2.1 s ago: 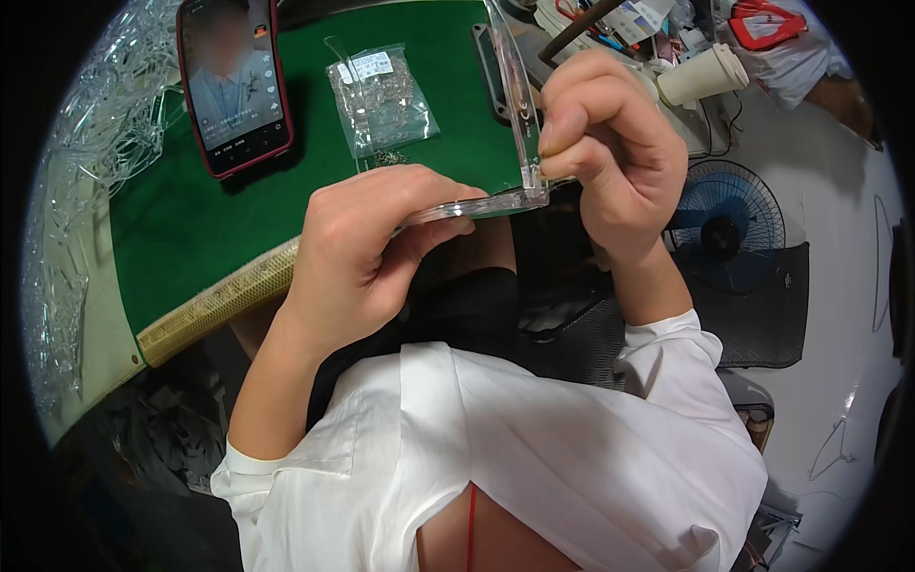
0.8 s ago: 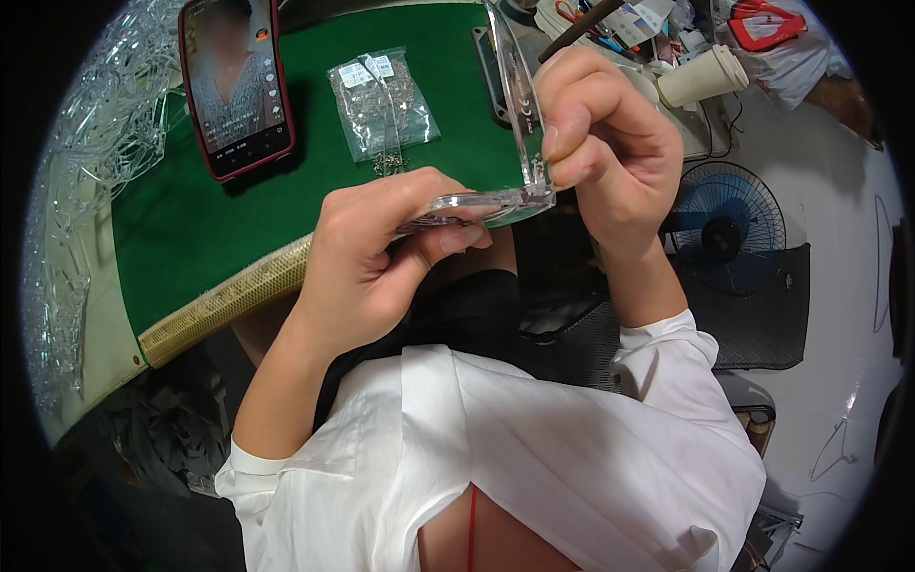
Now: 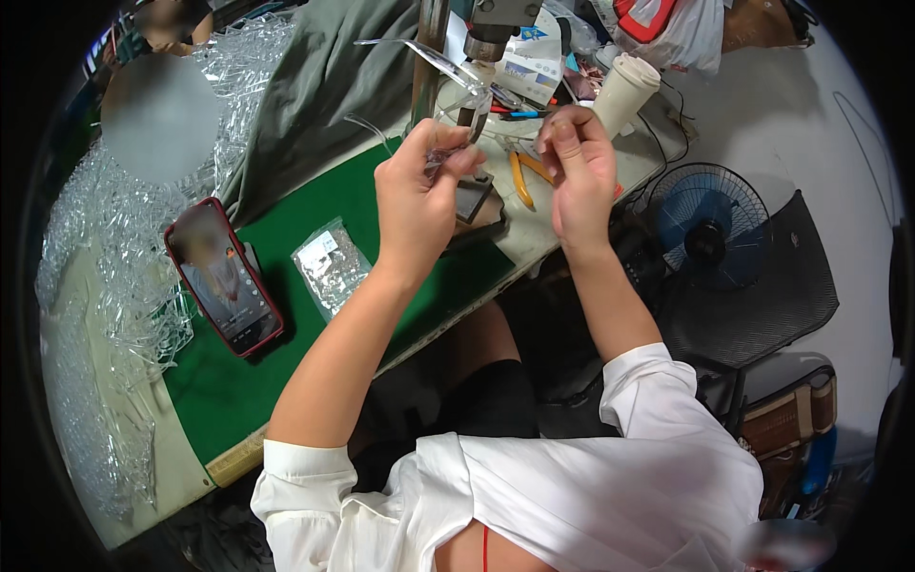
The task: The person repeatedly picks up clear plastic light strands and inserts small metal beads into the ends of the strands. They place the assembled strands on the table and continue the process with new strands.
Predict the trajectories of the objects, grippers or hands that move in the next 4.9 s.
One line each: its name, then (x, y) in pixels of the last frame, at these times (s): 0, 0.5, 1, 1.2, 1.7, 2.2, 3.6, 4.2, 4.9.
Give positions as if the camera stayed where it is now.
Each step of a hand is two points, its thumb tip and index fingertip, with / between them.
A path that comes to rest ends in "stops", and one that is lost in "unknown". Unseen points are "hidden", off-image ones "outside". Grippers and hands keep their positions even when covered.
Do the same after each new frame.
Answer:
clear plastic eyeglass frame: (457, 129) (475, 112) (369, 223) (299, 369) (258, 490) (280, 470) (375, 391) (394, 375) (317, 371)
left hand: (469, 150)/(467, 140) (489, 126)/(486, 117) (394, 221)/(374, 135) (198, 370)/(149, 317) (246, 508)/(218, 431) (268, 488)/(230, 391) (393, 408)/(342, 304) (424, 384)/(367, 294) (316, 397)/(286, 287)
right hand: (560, 120)/(555, 120) outside (453, 138)/(432, 99) (401, 324)/(379, 304) (398, 313)/(391, 307) (377, 322)/(387, 308) (379, 341)/(384, 313) (387, 358)/(390, 335) (400, 294)/(396, 289)

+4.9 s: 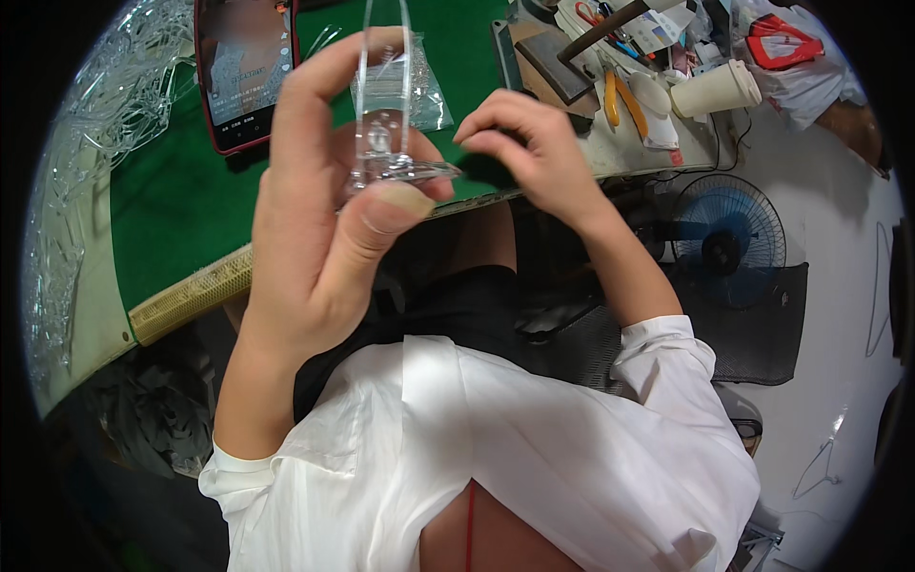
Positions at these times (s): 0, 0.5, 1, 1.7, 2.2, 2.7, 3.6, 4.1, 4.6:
clear plastic eyeglass frame: (393, 169) (424, 177) (486, 207) (550, 91) (637, 27) (643, 21) (467, 64) (311, 288) (86, 458)
left hand: (418, 198)/(376, 45) (463, 201)/(410, 56) (544, 230)/(482, 93) (535, 117)/(531, 75) (625, 47)/(601, 38) (635, 35)/(607, 35) (412, 105)/(399, 98) (294, 282)/(290, 252) (72, 462)/(79, 442)
right hand: (474, 142)/(470, 134) (465, 141)/(470, 136) (510, 166)/(521, 149) (586, 84)/(564, 63) (745, 48)/(734, 36) unknown

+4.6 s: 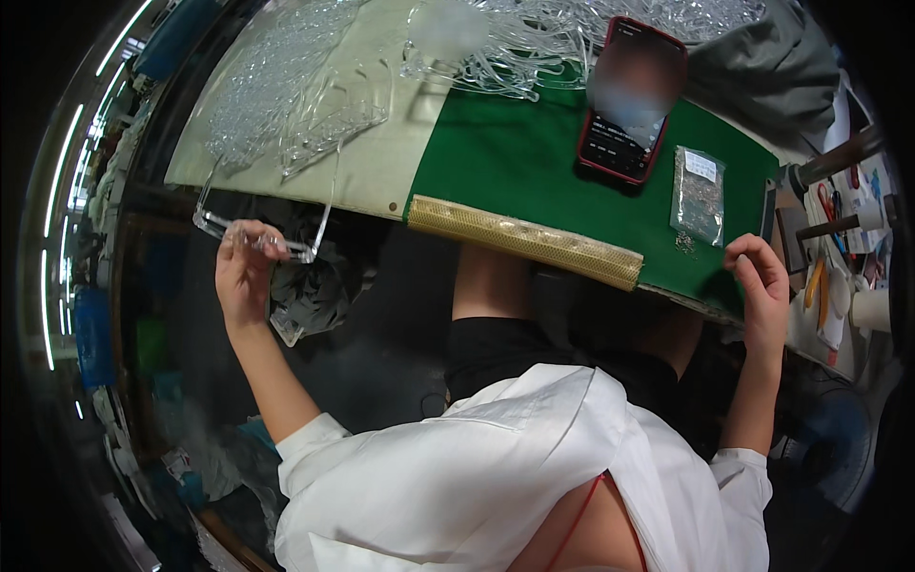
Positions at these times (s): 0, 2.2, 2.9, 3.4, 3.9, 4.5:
clear plastic eyeglass frame: hidden hidden (591, 227) (677, 342) (724, 327) (723, 324)
right hand: (736, 259)/(730, 250) (702, 288)/(702, 269) (694, 271)/(700, 263) (722, 269)/(726, 271) (771, 325)/(780, 309) (771, 312)/(781, 304)

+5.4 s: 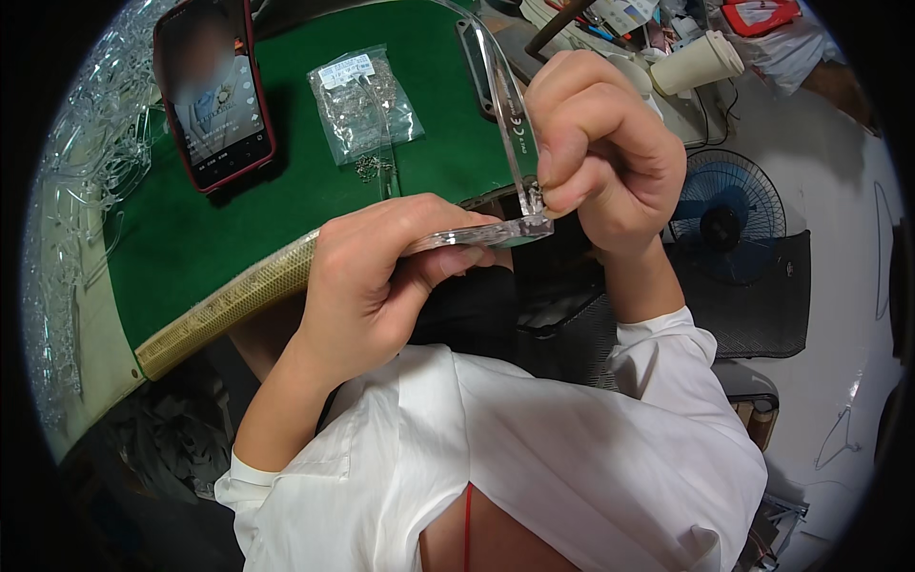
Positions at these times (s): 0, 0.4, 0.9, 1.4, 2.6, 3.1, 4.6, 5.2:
clear plastic eyeglass frame: (479, 233) (483, 224) (474, 226) (482, 214) (476, 228) (509, 106) outside (155, 436)
left hand: (467, 252)/(479, 232) (472, 250)/(486, 226) (466, 249)/(475, 225) (468, 244)/(484, 220) (452, 234)/(468, 218) (503, 146)/(519, 122) (599, 21)/outside (83, 430)/(58, 336)
right hand: (534, 191)/(534, 156) (531, 165)/(536, 149) (520, 172)/(518, 152) (531, 184)/(553, 138) (535, 187)/(552, 148) (597, 48)/(558, 41) unknown

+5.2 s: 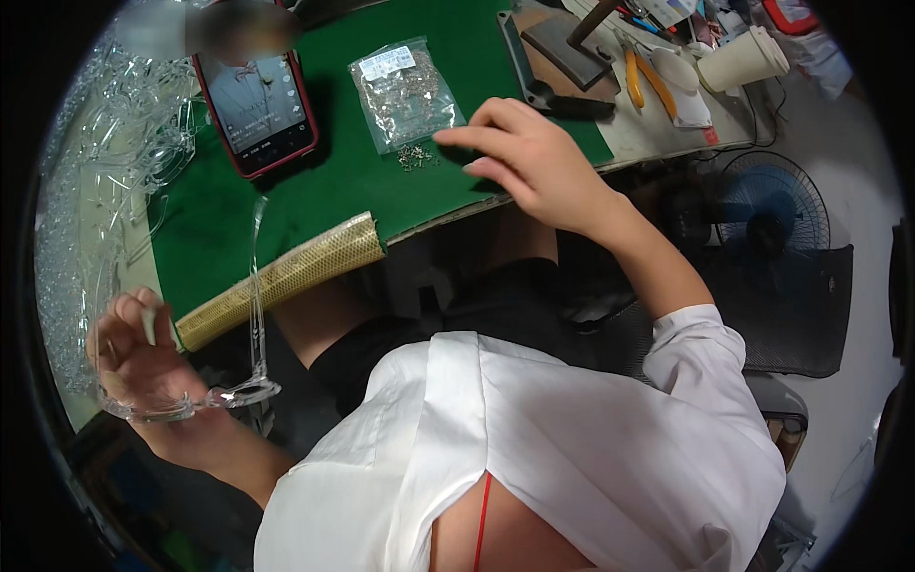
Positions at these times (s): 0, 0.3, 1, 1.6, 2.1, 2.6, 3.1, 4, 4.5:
clear plastic eyeglass frame: (186, 405) (201, 373) (248, 334) (257, 330) (349, 307) (342, 253) (348, 261) (481, 232) (477, 233)
left hand: (115, 396)/(96, 312) (160, 404)/(129, 276) (225, 369)/(193, 209) (230, 367)/(201, 200) (365, 369)/(301, 137) (327, 291)/(290, 111) (345, 301)/(300, 103) (538, 264)/(465, 102) (529, 261)/(470, 107)
right hand: (472, 170)/(448, 142) (487, 171)/(457, 160) (462, 150)/(459, 145) (454, 164)/(462, 157) (475, 149)/(483, 144) (454, 169)/(466, 162) (460, 153)/(468, 144) (485, 198)/(495, 156) (480, 181)/(500, 148)

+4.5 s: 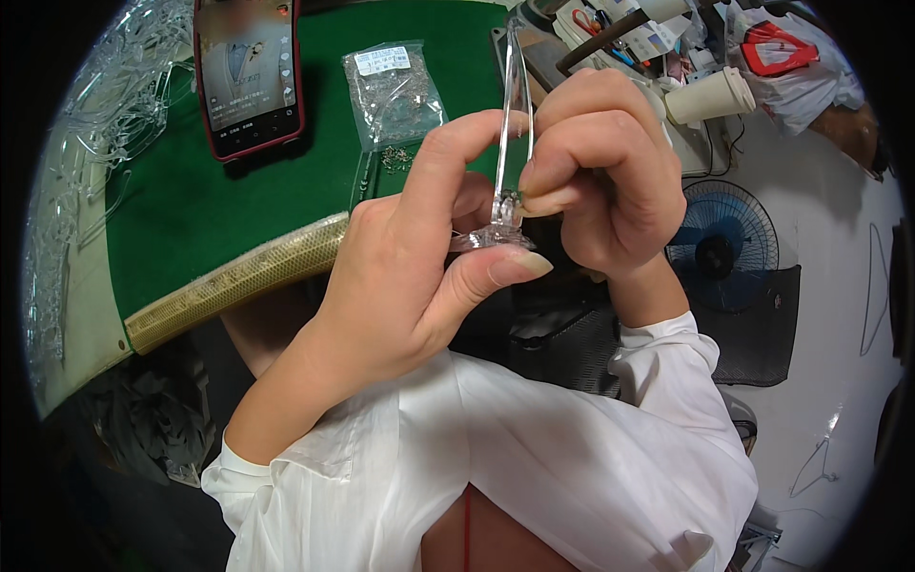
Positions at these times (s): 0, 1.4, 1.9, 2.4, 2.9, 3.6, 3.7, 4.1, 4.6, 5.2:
clear plastic eyeglass frame: (489, 236) (487, 233) (504, 203) (564, 100) (646, 45) (646, 36) (641, 30) (413, 90) (62, 384) (53, 296)
left hand: (551, 265)/(485, 114) (554, 262)/(491, 114) (544, 223)/(489, 81) (609, 112)/(560, 23) (630, 72)/(607, 62) (639, 51)/(612, 52) (641, 51)/(614, 51) (439, 121)/(446, 111) (51, 404)/(55, 390) unknown
right hand: (505, 184)/(532, 156) (516, 197)/(532, 165) (514, 149)/(528, 123) (589, 98)/(568, 82) (677, 32)/(660, 29) unknown

